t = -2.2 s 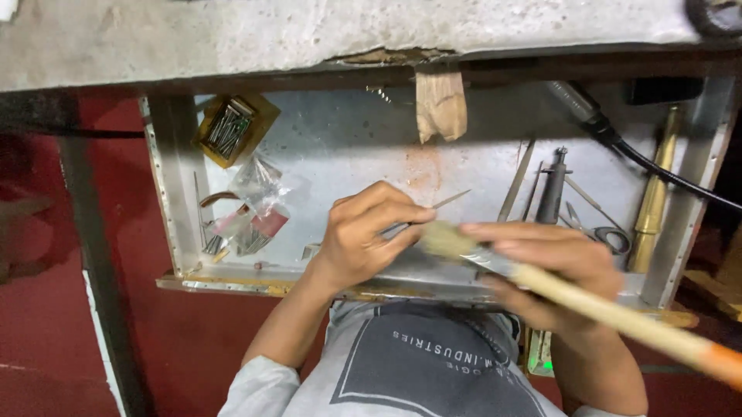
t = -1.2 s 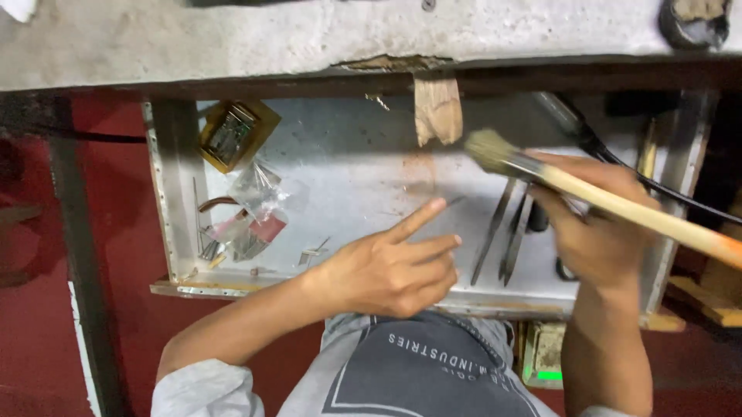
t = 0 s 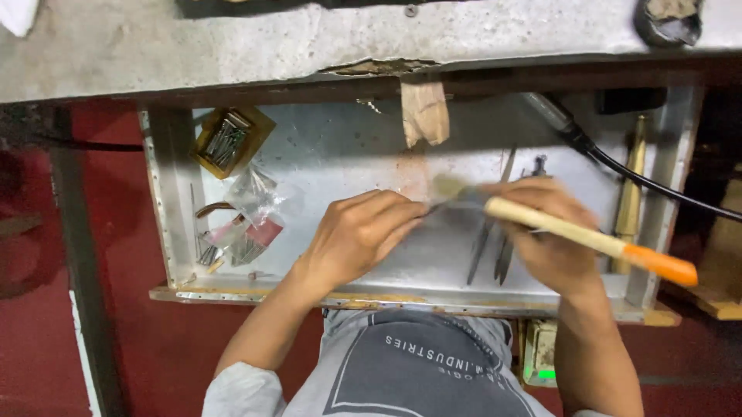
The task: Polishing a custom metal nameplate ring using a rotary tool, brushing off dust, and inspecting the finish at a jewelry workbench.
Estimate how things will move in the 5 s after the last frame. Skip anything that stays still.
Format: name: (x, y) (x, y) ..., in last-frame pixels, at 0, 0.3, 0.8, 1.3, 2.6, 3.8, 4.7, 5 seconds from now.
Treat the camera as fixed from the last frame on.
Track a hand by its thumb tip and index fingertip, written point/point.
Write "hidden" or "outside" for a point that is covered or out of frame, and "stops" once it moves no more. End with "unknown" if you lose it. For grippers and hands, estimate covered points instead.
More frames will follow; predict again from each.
paintbrush with orange-tipped handle: (556, 229) (551, 244) (538, 259) (544, 276) (596, 235) (423, 257) (450, 218) (632, 183)
thin needle file: (431, 210) (416, 218) (441, 202) hidden (418, 208) stops
gold nameplate ring: hidden (406, 204) (422, 204) hidden (254, 12) outside stops
left hand: (409, 223)/(414, 219) (413, 229)/(419, 200) (395, 228)/(435, 183) (419, 218)/(426, 202) (281, 36)/(256, 12) (436, 254)/(443, 235) (411, 189)/(385, 122) (392, 191)/(378, 128)
right hand: (484, 222)/(496, 212) (488, 225)/(480, 230) (471, 241)/(479, 220) (495, 251)/(500, 230) (547, 210)/(561, 199) (553, 236)/(492, 183) (446, 184)/(419, 154) (525, 185)/(553, 157)

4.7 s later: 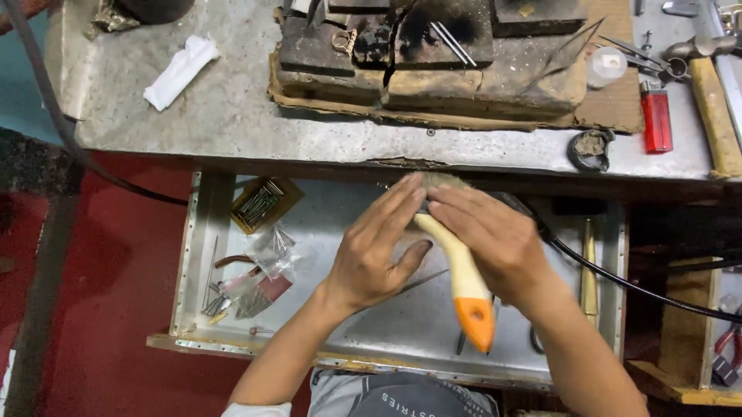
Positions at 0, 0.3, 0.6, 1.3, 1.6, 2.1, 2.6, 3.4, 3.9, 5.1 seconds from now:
paintbrush with orange-tipped handle: (460, 261) (578, 252) (467, 229) (463, 262) (433, 256) (370, 276) (396, 287) (414, 326) (471, 343) (471, 343)
silver rotary tool handpiece: (519, 211) (519, 211) (519, 211) (519, 211) (519, 211) (518, 208) (463, 279) (536, 269) (459, 297) (416, 281)
black-handled chuck key: (513, 273) (513, 273) (513, 273) (513, 273) (513, 273) (513, 273) (513, 273) (513, 273) (513, 273) (486, 299)
left hand: (427, 245)/(415, 196) (413, 246)/(409, 200) (417, 251)/(406, 196) (380, 250)/(386, 233) (352, 263)/(354, 243) (389, 284)/(386, 270) (423, 283)/(422, 273) (421, 315)/(441, 298) (468, 297)/(470, 261) (409, 278)/(435, 289)
right hand: (456, 239)/(438, 218) (507, 253)/(524, 234) (481, 237)/(490, 230) (453, 231)/(450, 224) (419, 231)/(415, 226) (518, 226)/(537, 222) (474, 299)/(482, 284) (529, 290)/(559, 278) (489, 311)/(489, 297) (494, 315)/(498, 292)

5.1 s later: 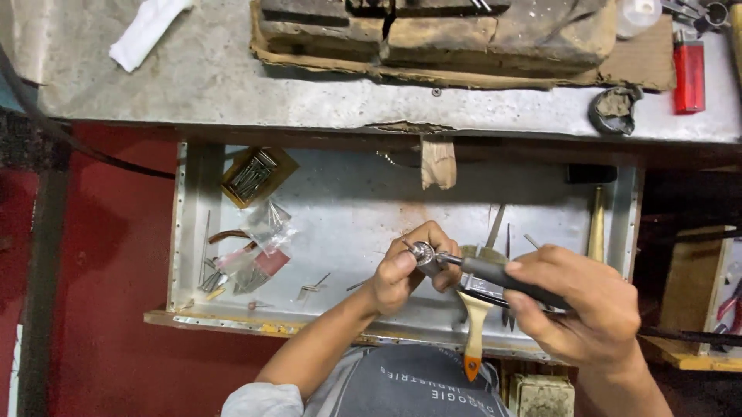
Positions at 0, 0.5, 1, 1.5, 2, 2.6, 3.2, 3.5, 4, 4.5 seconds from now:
silver rotary tool handpiece: (424, 256) (431, 274) (430, 273) (478, 248) (411, 263) (543, 228) (537, 216) (535, 213) (527, 216) (525, 220)
black-handled chuck key: (501, 276) (516, 297) (535, 268) (543, 255) (478, 283) (574, 265) (537, 250) (539, 250) (529, 254) (511, 262)
yellow box of burs: (256, 175) (256, 175) (256, 175) (256, 175) (256, 175) (256, 175) (256, 175) (230, 170) (205, 176) (205, 176)
small clear bag of burs: (271, 224) (271, 224) (271, 224) (271, 224) (271, 224) (271, 224) (271, 224) (271, 224) (268, 229) (212, 245)
left hand: (417, 253)/(443, 263) (440, 282)/(448, 290) (448, 280)/(459, 287) (422, 231)/(455, 235) (362, 239)/(388, 229) (214, 281)/(178, 262) (274, 215)/(269, 206) (226, 195)/(225, 199) (287, 254)/(255, 225) (192, 241)/(200, 242)

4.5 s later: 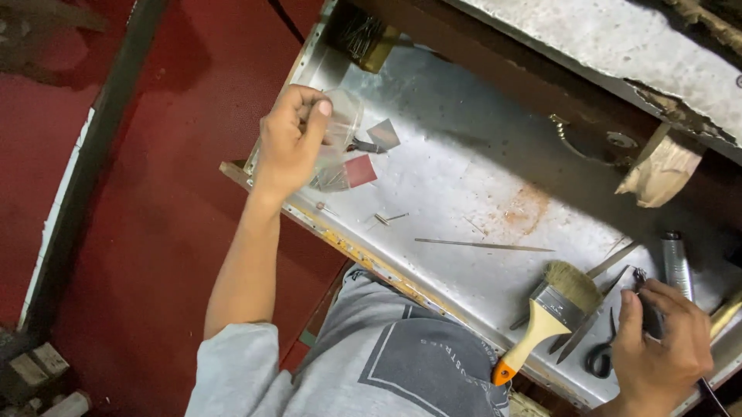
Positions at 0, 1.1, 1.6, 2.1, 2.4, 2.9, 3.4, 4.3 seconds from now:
black-handled chuck key: (647, 303) (644, 301) (670, 302) (670, 302) (670, 302) (670, 302) (670, 302) hidden
small clear bag of burs: (336, 119) (327, 161) (378, 173) (357, 162) (363, 29) (364, 27) (361, 20) hidden
small red-striped zip bag of burs: (332, 176) (332, 176) (408, 192) (404, 181) (420, 179) (451, 174) (453, 188) (427, 222)
red sandpaper piece with AA on back: (359, 170) (359, 170) (429, 171) (430, 165) stops
wooden drawer with metal pull: (597, 122) (597, 122) (597, 122) (597, 122) (597, 122) (597, 122) (597, 122) (545, 202)
left hand: (323, 106)/(328, 111) (326, 170)/(321, 167) (394, 184)/(397, 167) (364, 165)/(367, 154) (358, 43)/(348, 24) (355, 55)/(350, 43) (448, 169)/(448, 161) (436, 228)/(441, 221)
right hand: (631, 284)/(647, 294) (618, 277)/(632, 288) (411, 212)/(423, 197) (428, 188)/(435, 186) (435, 195)/(443, 198) (464, 196)/(472, 199) (485, 185)/(488, 185) (497, 243)/(521, 243)

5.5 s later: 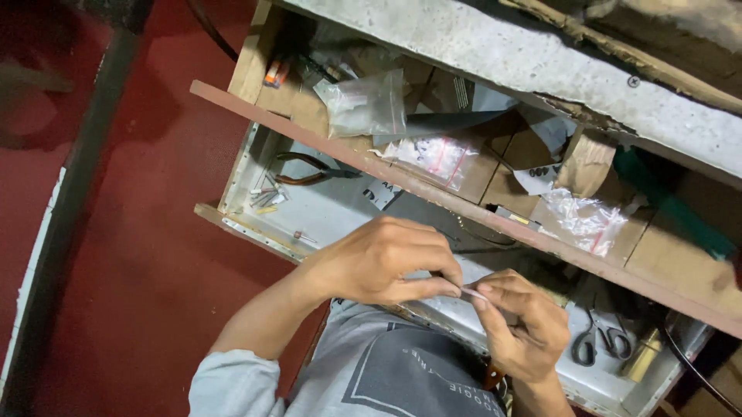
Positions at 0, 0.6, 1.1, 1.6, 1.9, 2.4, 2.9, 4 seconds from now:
small red-striped zip bag of burs: (470, 292) (489, 247) (403, 142) (374, 116) (369, 114) (370, 115) (362, 107) hidden
larger clear plastic bag: (365, 104) (377, 111) (369, 123) (360, 119) (362, 124) (363, 125) (355, 119) (343, 107)
left hand: (456, 294)/(456, 276) (380, 130)/(369, 101) (358, 116)/(375, 96) (362, 115)/(372, 89) (358, 115)/(371, 96) (348, 107)/(368, 98) (347, 111)/(368, 89) (336, 103)/(318, 72)
right hand: (476, 297)/(485, 295) (501, 275)/(500, 243) (411, 142)/(396, 132) (385, 130)/(379, 119) (378, 121)/(370, 113) (377, 116)/(374, 108) (369, 119)/(361, 105) (405, 181)/(413, 171)

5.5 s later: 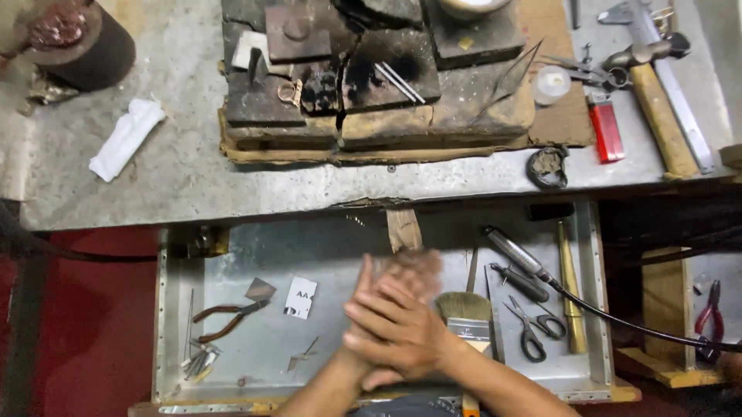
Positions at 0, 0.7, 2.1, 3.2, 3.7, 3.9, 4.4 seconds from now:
bunch of short silver metal rods: (399, 82) (387, 77) (426, 321) (436, 313) (437, 321) (438, 327) (432, 330)
left hand: (360, 252)/(412, 248) (384, 268)/(388, 249) (421, 331)/(419, 314) (354, 398)/outside (425, 348)/(416, 327) (437, 335)/(432, 316) (429, 329)/(428, 316)
right hand: (375, 388)/(361, 333) (405, 97)/(396, 98) (420, 318)/(418, 315) (419, 307)/(421, 305) (422, 323)/(428, 313) (431, 342)/(427, 316) (421, 332)/(425, 318)

